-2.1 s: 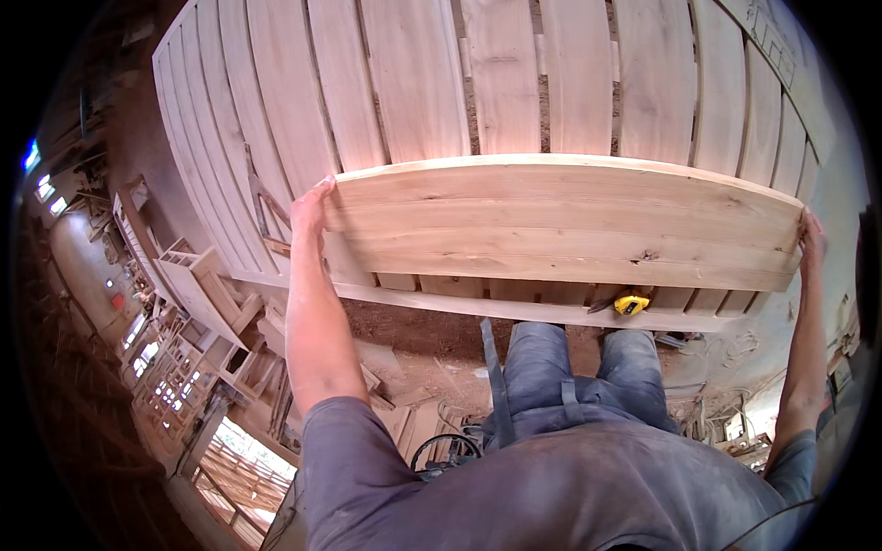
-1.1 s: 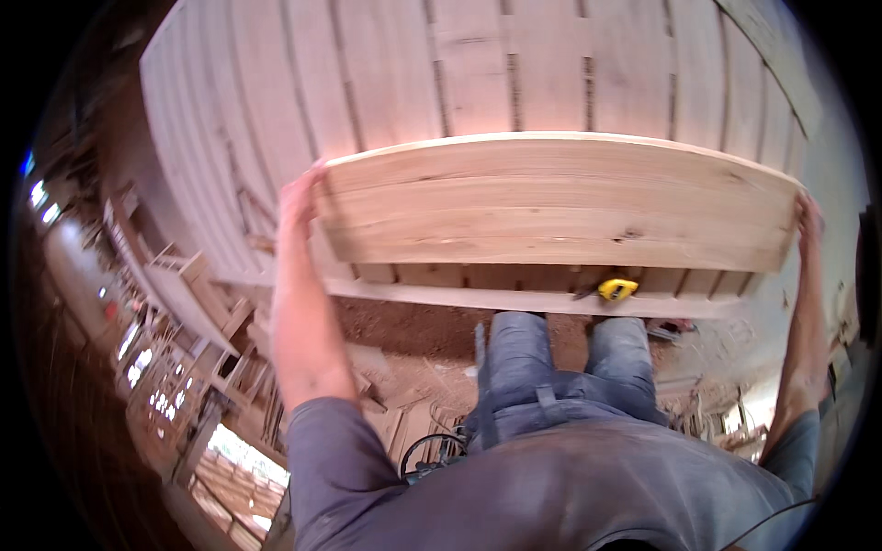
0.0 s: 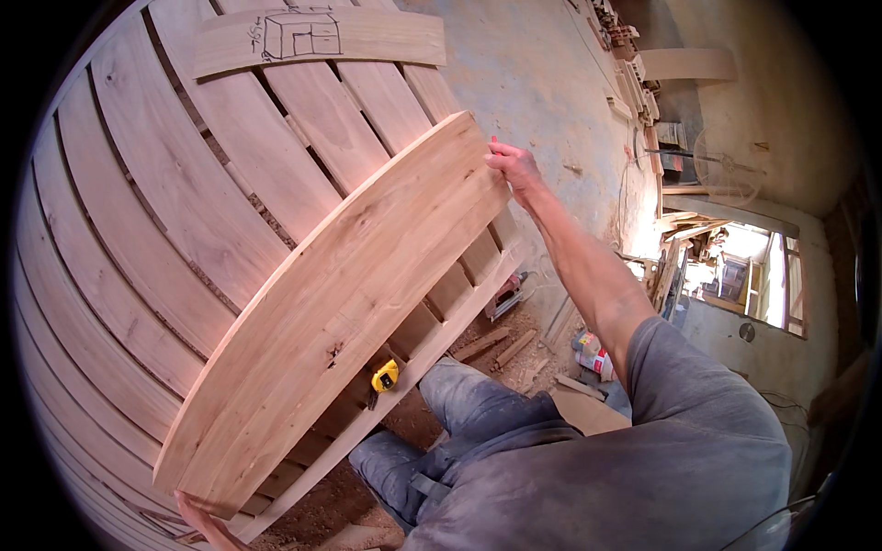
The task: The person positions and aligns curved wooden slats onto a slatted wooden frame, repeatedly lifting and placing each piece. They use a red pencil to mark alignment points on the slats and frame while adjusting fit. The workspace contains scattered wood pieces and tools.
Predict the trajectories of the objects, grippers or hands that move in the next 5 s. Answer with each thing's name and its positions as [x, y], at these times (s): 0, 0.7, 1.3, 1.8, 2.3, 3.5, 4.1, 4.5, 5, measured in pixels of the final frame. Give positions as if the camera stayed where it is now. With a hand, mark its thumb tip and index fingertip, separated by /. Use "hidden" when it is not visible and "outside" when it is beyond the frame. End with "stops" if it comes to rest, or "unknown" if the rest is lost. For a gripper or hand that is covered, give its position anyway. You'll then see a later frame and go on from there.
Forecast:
bundle of pale wooden slats: [328, 287] [281, 313] [244, 316] [232, 335] [261, 329] [261, 329] [261, 329] [261, 329] [256, 321]
long pale wooden slat: [365, 332] [313, 393] [267, 438] [258, 473] [282, 448] [297, 429] [191, 358] [191, 367] [186, 372]
long pale wooden slat: [350, 314] [306, 344] [271, 355] [260, 374] [290, 363] stops
red pencil: [493, 141] [483, 110] [154, 377] [165, 385] [300, 353] [305, 351] [197, 249] [211, 235] [188, 272]
left hand: [174, 492]/[178, 486] [195, 456]/[188, 479] [204, 492]/[191, 494] [240, 494]/[213, 495] [257, 496]/[219, 500] [219, 530]/[204, 528] [154, 468]/[127, 458] [160, 477]/[145, 468] [169, 467]/[149, 455]
right hand: [485, 157]/[484, 145] [458, 145]/[465, 113] [203, 406]/[175, 388] [225, 407]/[180, 393] [358, 390]/[311, 378] [367, 368]/[333, 376] [261, 275]/[235, 259] [265, 284]/[244, 253] [233, 320]/[203, 290]

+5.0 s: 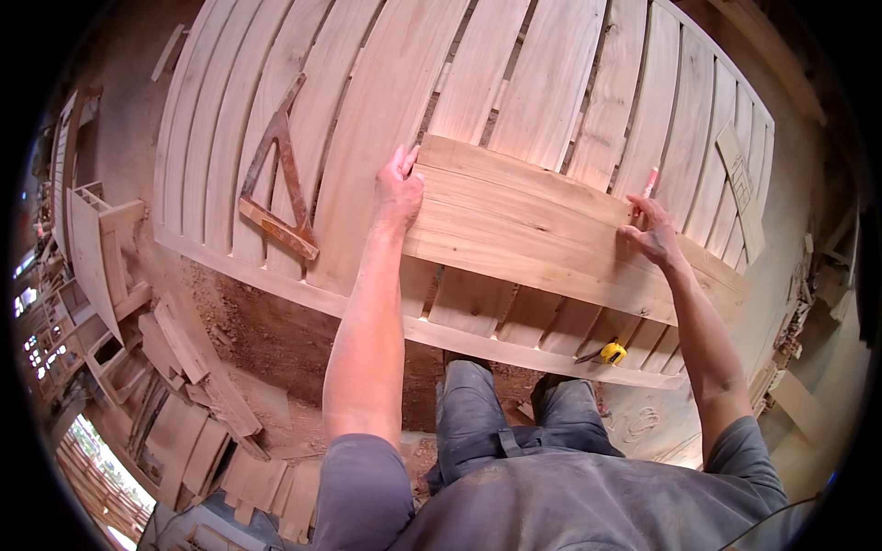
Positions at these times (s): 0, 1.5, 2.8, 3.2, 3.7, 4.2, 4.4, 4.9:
bundle of pale wooden slats: [579, 238] [580, 236] [577, 244] [573, 255] [601, 259] stops
long pale wooden slat: [590, 201] [590, 201] [589, 207] [584, 212] [602, 217] stops
long pale wooden slat: [568, 280] [568, 280] [569, 284] [578, 291] [613, 294] stops
red pencil: [648, 187] [623, 165] [714, 288] [727, 304] [740, 321] [737, 304] [736, 305] [731, 312]
left hand: [421, 179]/[402, 148] [425, 192]/[390, 159] [422, 210]/[375, 182] [398, 199]/[354, 182] [385, 181]/[334, 168] [357, 185]/[323, 173] [356, 182]/[330, 172] [348, 182]/[335, 176]
right hand: [625, 230]/[631, 198] [601, 212]/[605, 195] [683, 302]/[706, 288] [717, 317]/[737, 317] [719, 319]/[733, 318] [725, 312]/[732, 301] stops

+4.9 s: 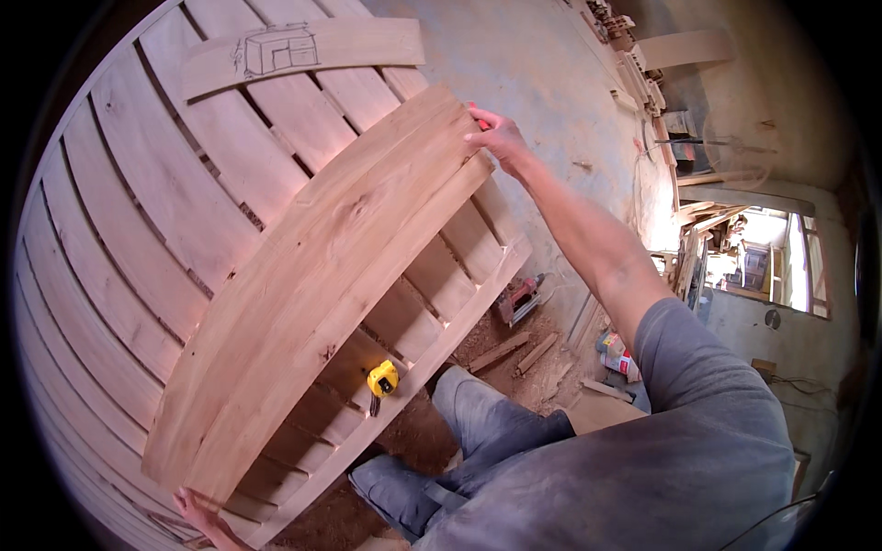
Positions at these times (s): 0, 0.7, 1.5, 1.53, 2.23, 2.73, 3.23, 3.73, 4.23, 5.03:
bundle of pale wooden slats: [314, 278] [284, 324] [251, 332] [247, 333] [228, 340] [220, 348] [223, 347] [229, 357] stops
long pale wooden slat: [280, 241] [245, 292] [241, 278] [236, 279] [215, 287] [206, 294] [207, 294] [214, 301] stops
long pale wooden slat: [345, 314] [368, 374] [281, 477] stops
red pencil: [478, 117] [321, 209] [151, 377] [149, 376] [145, 372] [145, 372] [134, 369] stops
left hand: [178, 490]/[176, 487] [236, 520]/[231, 518] [181, 466]/[162, 470] [181, 466]/[162, 469] [179, 463]/[158, 469] [177, 470]/[159, 485] [180, 467]/[157, 472] [196, 475]/[181, 490] [197, 476]/[178, 492] [205, 481]/[190, 493]
right hand: [468, 139]/[472, 113] [493, 199]/[493, 186] [176, 403]/[157, 386] [175, 403]/[157, 386] [173, 394]/[159, 376] [170, 396]/[160, 373] [169, 398]/[160, 377] stops

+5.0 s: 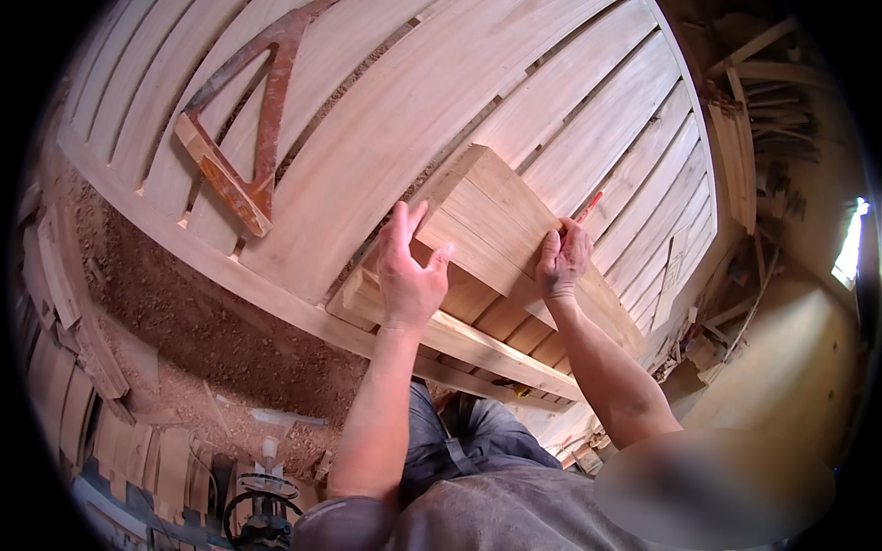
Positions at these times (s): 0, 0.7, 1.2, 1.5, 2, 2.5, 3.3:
left hand: [446, 247]/[391, 197] [451, 246]/[407, 191] [441, 233]/[367, 199] [454, 242]/[410, 190] [497, 281]/[524, 230] [527, 245]/[545, 207] [267, 133]/[210, 117]

